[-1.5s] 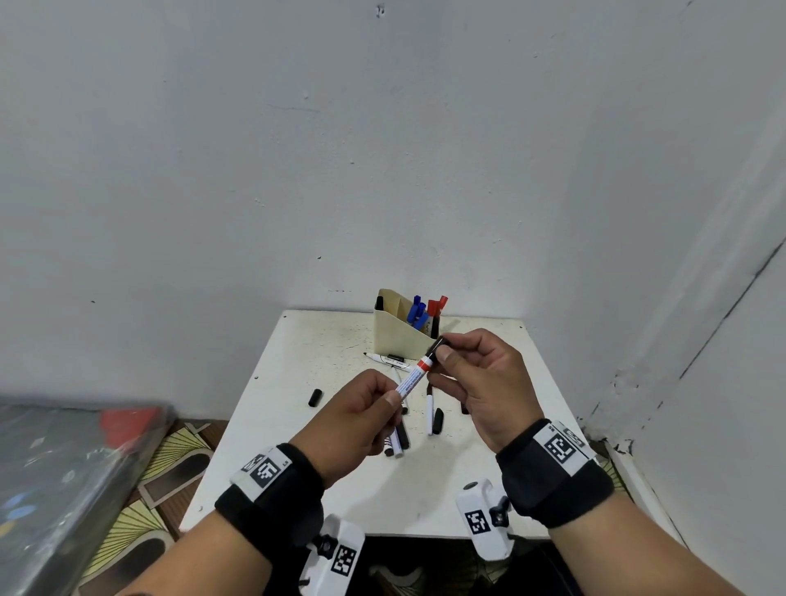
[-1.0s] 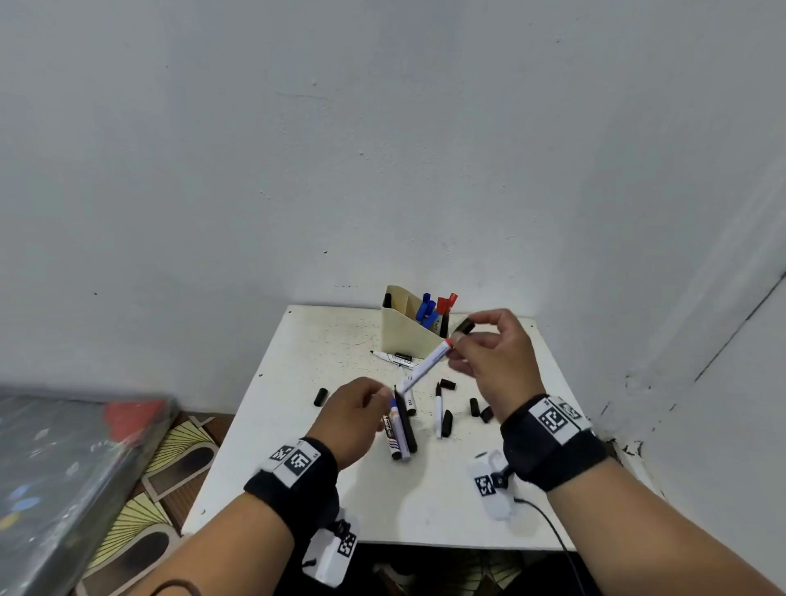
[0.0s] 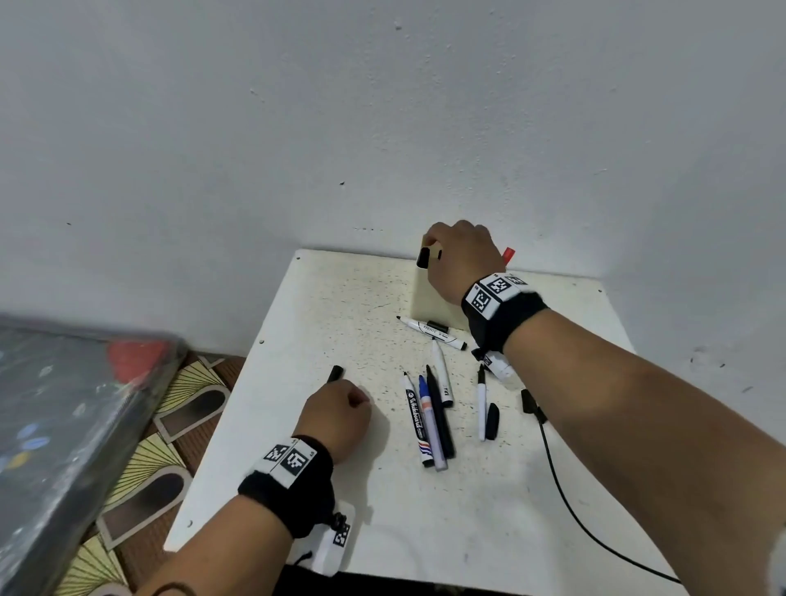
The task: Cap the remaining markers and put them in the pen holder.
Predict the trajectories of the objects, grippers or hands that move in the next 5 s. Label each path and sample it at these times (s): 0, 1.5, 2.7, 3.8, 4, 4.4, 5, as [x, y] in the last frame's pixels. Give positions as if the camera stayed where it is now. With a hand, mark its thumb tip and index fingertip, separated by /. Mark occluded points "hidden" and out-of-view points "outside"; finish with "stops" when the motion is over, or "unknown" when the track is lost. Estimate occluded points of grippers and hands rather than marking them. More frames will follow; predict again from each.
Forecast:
white marker with red band: hidden [457, 446] [440, 256] hidden hidden hidden hidden
slim white marker with black tip: [481, 403] [481, 403] [481, 403] [481, 403] [481, 403] [483, 376] [451, 425]
long black marker cap: [493, 421] [493, 421] [493, 421] [493, 421] [490, 420] [495, 406] [540, 369]
left hand: [359, 401]/[363, 415] [438, 457]/[436, 482] [369, 416]/[366, 437] [424, 403]/[424, 408] [461, 388]/[459, 396] [475, 387]/[467, 387] [450, 411]/[452, 426]
right hand: [439, 256]/[429, 245] [501, 426]/[495, 427] [440, 244]/[439, 237] [523, 409]/[516, 389] [491, 415]/[509, 421] [503, 417]/[515, 427] [551, 360]/[552, 346]

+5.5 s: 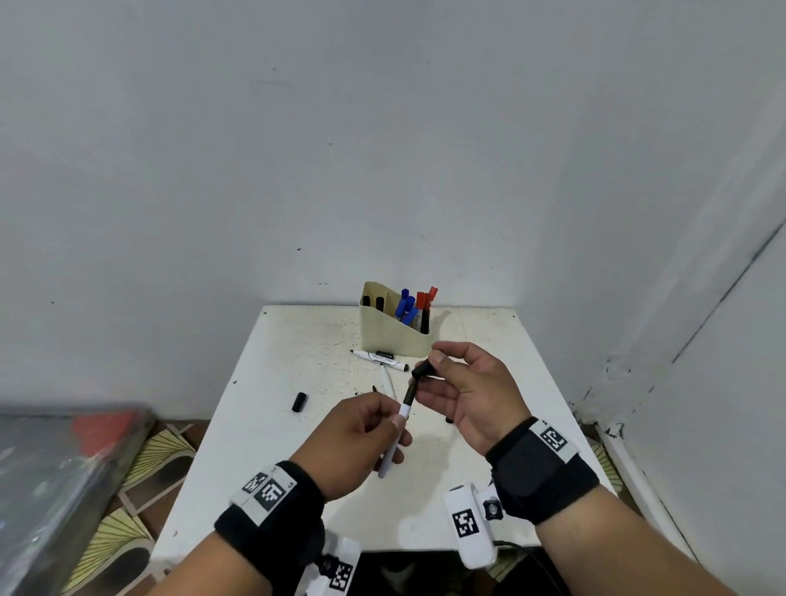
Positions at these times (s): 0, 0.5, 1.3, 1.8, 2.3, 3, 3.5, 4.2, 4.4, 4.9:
slim white marker with black tip: [397, 426] [382, 426] [392, 277] [369, 285] hidden hidden hidden hidden hidden hidden
long black marker cap: [422, 369] [409, 378] [414, 254] hidden hidden hidden hidden hidden hidden hidden
blue-tipped marker: [377, 417] [377, 417] [377, 417] [377, 417] [377, 417] [377, 417] [376, 390] [373, 403] [366, 400] [359, 401]
black marker cap: [449, 408] [449, 408] [449, 408] [449, 408] [449, 408] [449, 408] [449, 408] [430, 410] [424, 411] [411, 412]
left hand: [398, 417]/[402, 428] [385, 415]/[389, 427] [323, 428]/[321, 446] [321, 433]/[319, 448] [341, 428]/[341, 440] [378, 413]/[371, 418] [378, 404]/[364, 419] [366, 417]/[356, 428] [359, 417]/[352, 426] [357, 411]/[355, 422]
right hand: [432, 355]/[431, 349] [412, 367]/[413, 354] [410, 256]/[410, 241] [372, 279]/[365, 279] [457, 371]/[446, 369] [466, 415]/[457, 402] [470, 400]/[464, 394] [468, 395]/[489, 396] [455, 401]/[466, 402] [419, 398]/[422, 409]

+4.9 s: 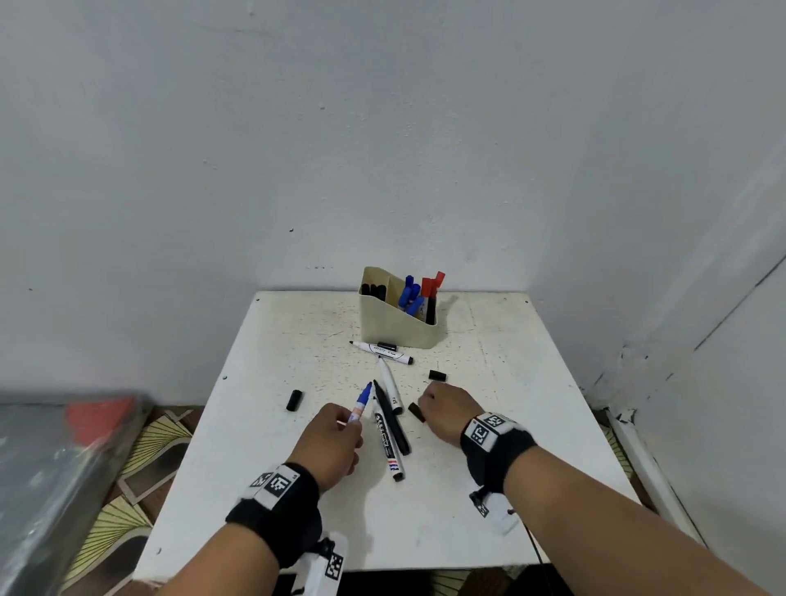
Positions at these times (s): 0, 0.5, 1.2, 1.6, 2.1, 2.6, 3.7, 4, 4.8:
blue-tipped marker: [359, 406] [367, 404] [428, 411] [401, 419] [411, 439] [400, 453] [334, 408] [343, 421] [378, 470]
white marker with black printed label: [387, 441] [387, 441] [387, 441] [387, 441] [387, 441] [387, 441] [387, 441] [391, 452] [386, 412]
black marker cap: hidden [464, 397] [481, 352] [471, 353] [444, 359] [426, 384] [438, 400] [443, 406] [439, 367]
left hand: [357, 414]/[355, 425] [366, 409]/[365, 418] [411, 410]/[420, 414] [384, 408]/[402, 421] [393, 416]/[405, 434] [386, 420]/[411, 399] [347, 418]/[331, 415] [385, 418]/[365, 426] [387, 413]/[377, 430]
right hand: [425, 396]/[428, 408] [462, 392]/[465, 384] [501, 349]/[493, 344] [488, 351]/[484, 340] [462, 353]/[459, 345] [439, 376]/[440, 371] [441, 392]/[443, 391] [446, 398]/[448, 398] [446, 362]/[447, 361]

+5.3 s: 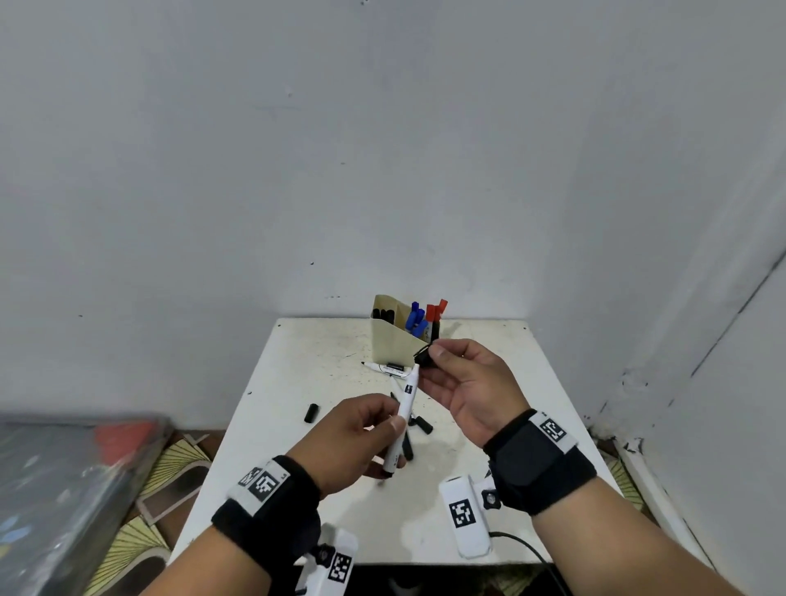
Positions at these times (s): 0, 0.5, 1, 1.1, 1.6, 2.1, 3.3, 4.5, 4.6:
white marker with black printed label: [402, 418] [397, 401] [397, 379] [398, 377] [412, 318] [392, 299] hidden hidden hidden
black marker cap: [424, 355] [418, 356] [416, 356] [417, 354] [443, 289] [394, 288] hidden hidden hidden
black marker cap: [440, 393] [440, 393] [440, 393] [440, 393] [440, 393] [440, 393] [440, 393] [431, 374] [436, 371]
white marker with script lettering: [384, 370] [384, 370] [384, 370] [384, 370] [384, 370] [384, 370] [365, 397] [363, 420] [365, 413]
left hand: [399, 417]/[399, 431] [386, 415]/[389, 427] [382, 392]/[383, 403] [385, 386]/[384, 399] [359, 413]/[361, 431] [360, 439]/[356, 457] [372, 395]/[374, 418] [369, 410]/[375, 418] [370, 404]/[378, 411]
right hand: [432, 353]/[431, 347] [426, 354]/[427, 347] [422, 353]/[425, 348] [423, 350]/[426, 347] [438, 293]/[447, 282] [393, 292]/[391, 285] [378, 419]/[381, 429] [433, 381]/[426, 368] [436, 372]/[430, 360]

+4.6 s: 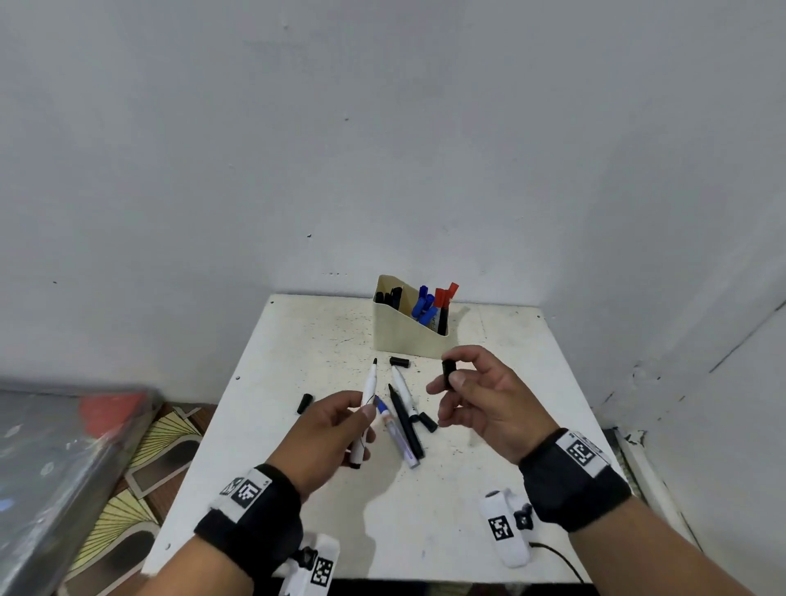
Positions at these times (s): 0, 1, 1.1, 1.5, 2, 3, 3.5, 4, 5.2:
black marker cap: [450, 374] [440, 349] [449, 359] [452, 415] [454, 417] hidden hidden hidden hidden
white marker with script lettering: [365, 413] [329, 484] [302, 482] [318, 487] [343, 449] [333, 448] [329, 453] [455, 427] [455, 427]
all-black marker: [407, 421] [407, 421] [407, 421] [407, 421] [407, 421] [394, 413] [400, 413] [409, 402] [425, 394]
black marker cap: [305, 403] [305, 403] [305, 403] [305, 403] [305, 403] [305, 403] [305, 403] hidden [374, 353]
left hand: [372, 406]/[380, 414] [345, 418]/[368, 428] [327, 421]/[333, 442] [337, 459]/[321, 473] [348, 433]/[335, 438] [359, 442]/[332, 435] [354, 440]/[334, 437] [324, 386]/[325, 385] [363, 355]/[382, 351]
right hand: [451, 375]/[443, 360] [454, 339]/[458, 332] [457, 353]/[462, 342] [454, 406]/[455, 402] [455, 408]/[453, 406] [403, 423]/[415, 423] [411, 438]/[425, 453] [419, 423]/[431, 444] [444, 423]/[446, 432]

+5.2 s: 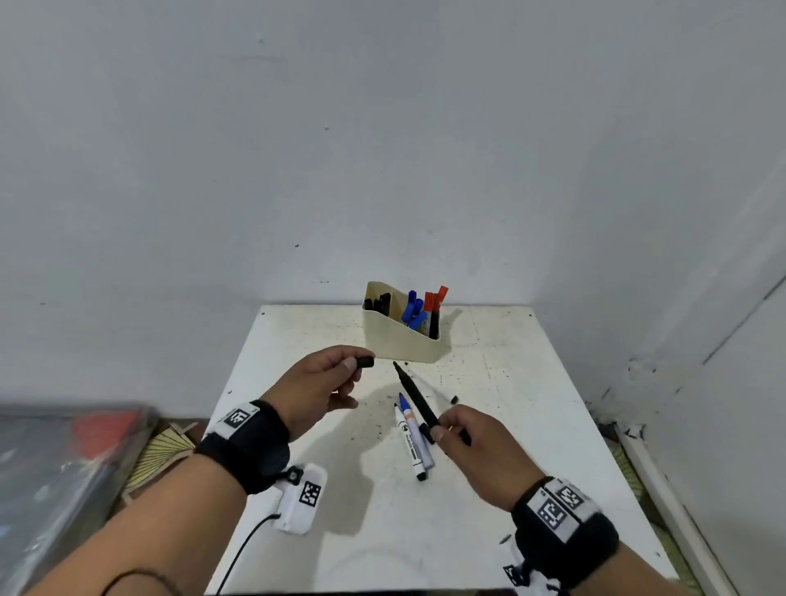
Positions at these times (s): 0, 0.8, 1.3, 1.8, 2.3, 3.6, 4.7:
all-black marker: [418, 399] [411, 479] [410, 485] [407, 493] [412, 466] [439, 436] [439, 436]
plain white marker: [436, 388] [436, 388] [436, 388] [436, 388] [436, 388] [432, 369] [452, 439]
black marker cap: [364, 361] [376, 404] [382, 400] [345, 415] [298, 411] [353, 382] [391, 432]
left hand: [351, 364]/[371, 360] [361, 388]/[383, 401] [376, 385]/[386, 407] [364, 421]/[361, 408] [296, 410]/[277, 421] [344, 390]/[358, 381] [390, 429]/[386, 435]
right hand: [436, 429]/[438, 438] [443, 474]/[458, 484] [445, 471]/[458, 496] [430, 491]/[441, 506] [425, 476]/[444, 484] [450, 378]/[456, 385] [464, 446]/[474, 443]

